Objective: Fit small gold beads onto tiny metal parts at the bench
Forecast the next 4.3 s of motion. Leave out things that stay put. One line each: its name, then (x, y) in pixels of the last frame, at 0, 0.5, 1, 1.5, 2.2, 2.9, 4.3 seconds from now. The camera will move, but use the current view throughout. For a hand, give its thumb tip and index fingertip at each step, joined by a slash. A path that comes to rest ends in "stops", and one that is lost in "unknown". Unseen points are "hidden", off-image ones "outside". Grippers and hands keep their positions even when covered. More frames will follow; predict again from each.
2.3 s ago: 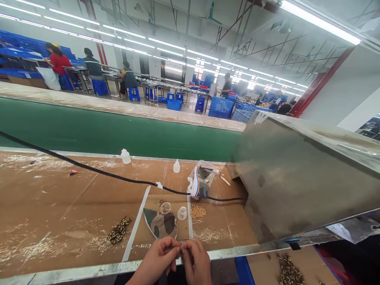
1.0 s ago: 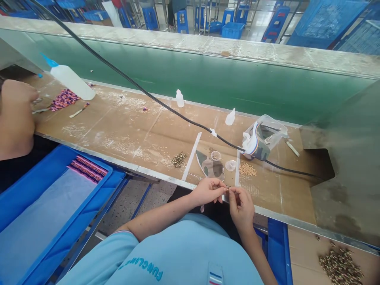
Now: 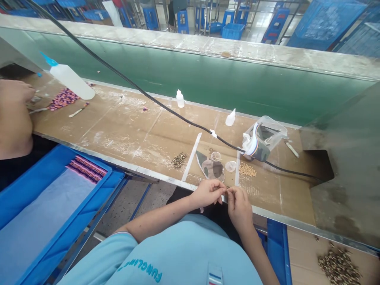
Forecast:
left hand: (228, 190)/(225, 194) (237, 199)/(225, 197) unknown
right hand: (229, 192)/(226, 192) (225, 192)/(226, 191) (224, 191)/(225, 189) (223, 190)/(225, 189) (224, 191)/(225, 190) (232, 192)/(227, 194) (234, 189)/(236, 187)

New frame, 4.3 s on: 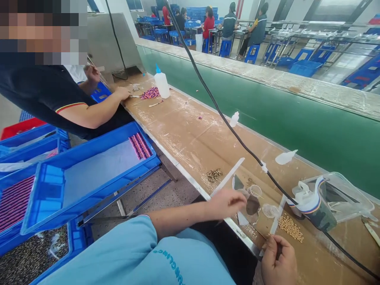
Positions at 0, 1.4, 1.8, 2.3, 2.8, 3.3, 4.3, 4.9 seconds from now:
thin metal pick: (260, 233) hidden hidden hidden (275, 219) (275, 213) (274, 212) (276, 216)
left hand: (241, 204)/(245, 206) (256, 209)/(250, 206) (266, 219)/(260, 213) (265, 216)/(257, 212) (262, 218)/(255, 214) stops
right hand: (269, 239)/(269, 238) (281, 237)/(276, 239) (282, 237)/(276, 240) (283, 233)/(279, 235) (289, 222)/(284, 223) (281, 214)/(279, 216) (279, 215)/(278, 218) (284, 216)/(281, 219)

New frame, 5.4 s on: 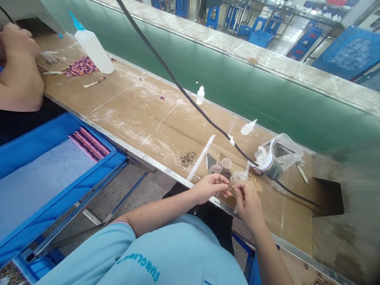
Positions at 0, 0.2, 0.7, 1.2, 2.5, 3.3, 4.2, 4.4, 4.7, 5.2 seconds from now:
small shiny brass cap: (229, 185) (229, 186) (229, 186) (230, 188) (231, 194) (209, 178) (209, 172) stops
left hand: (232, 186)/(228, 184) (232, 186)/(228, 184) (233, 187)/(227, 185) (233, 188)/(227, 185) (233, 195)/(230, 193) (210, 181)/(206, 179) (208, 174)/(208, 174) stops
right hand: (235, 187)/(234, 191) (234, 188)/(233, 191) (234, 188)/(231, 191) (234, 190)/(231, 193) (235, 198)/(232, 195) (230, 195)/(228, 190) (219, 178)/(213, 173) stops

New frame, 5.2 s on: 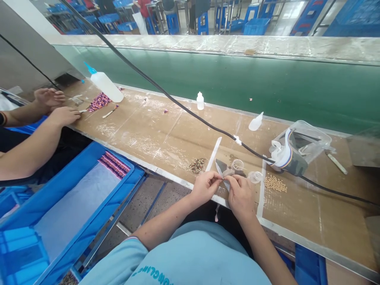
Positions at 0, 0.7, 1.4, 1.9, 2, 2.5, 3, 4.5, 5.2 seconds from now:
small shiny brass cap: (223, 179) (221, 181) (224, 186) (226, 188) (227, 189) (228, 192) (229, 191) (224, 182) (225, 183)
left hand: (219, 180)/(222, 181) (217, 183)/(221, 185) (220, 189)/(224, 191) (222, 190)/(223, 192) (224, 191)/(223, 192) (229, 192)/(225, 189) (231, 193)/(227, 191) (226, 179)/(220, 180) (229, 181)/(222, 182)
right hand: (233, 182)/(224, 178) (232, 187)/(226, 179) (229, 190)/(227, 189) (229, 191)/(227, 191) (229, 192)/(228, 191) (231, 193)/(230, 193) (232, 193)/(232, 194) (231, 184)/(226, 181) (232, 184)/(225, 181)

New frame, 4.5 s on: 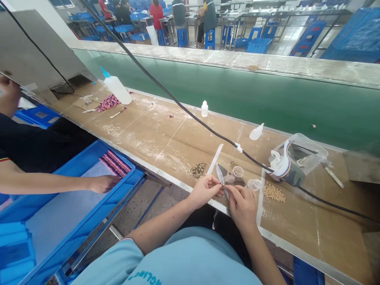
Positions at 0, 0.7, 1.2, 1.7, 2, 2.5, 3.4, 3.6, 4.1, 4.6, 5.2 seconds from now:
small shiny brass cap: (223, 187) (225, 188) (223, 187) (223, 189) (222, 191) (227, 203) (244, 209) (256, 213) (278, 217) (284, 236) outside
left hand: (226, 185)/(220, 186) (228, 186)/(221, 187) (228, 185)/(221, 184) (228, 187)/(221, 186) (225, 189)/(220, 186) (228, 204)/(223, 199) (248, 218)/(240, 209) (260, 216)/(250, 209) (284, 220)/(271, 215) (280, 235)/(277, 233) (257, 273)/(260, 276)
right hand: (231, 190)/(226, 186) (231, 190)/(225, 186) (230, 190)/(226, 185) (229, 190)/(226, 187) (227, 193)/(226, 188) (227, 207)/(228, 199) (242, 212)/(240, 205) (256, 212)/(255, 206) (277, 221)/(276, 214) (286, 243)/(279, 231) outside

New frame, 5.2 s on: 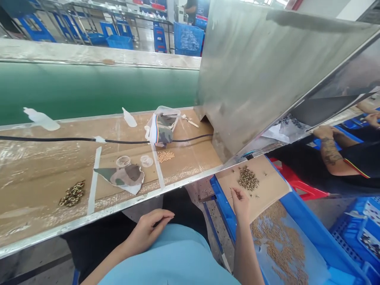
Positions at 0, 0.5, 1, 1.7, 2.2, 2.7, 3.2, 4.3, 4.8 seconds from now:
small shiny brass cap: (232, 188) (218, 188) (198, 162) (193, 159) (189, 160) stops
left hand: (169, 219)/(174, 218) (169, 221)/(175, 223) (161, 221)/(168, 221) (144, 205)/(152, 205) (138, 193)/(145, 194) (139, 195)/(146, 195) (135, 188)/(141, 189) (119, 182)/(128, 186) (118, 182)/(126, 187)
right hand: (231, 189)/(230, 189) (217, 190)/(216, 188) (199, 161)/(198, 159) (191, 160)/(196, 160) (171, 165)/(176, 165) (170, 160)/(174, 161) (156, 169)/(161, 170) (128, 185)/(127, 188) (129, 185)/(127, 187)

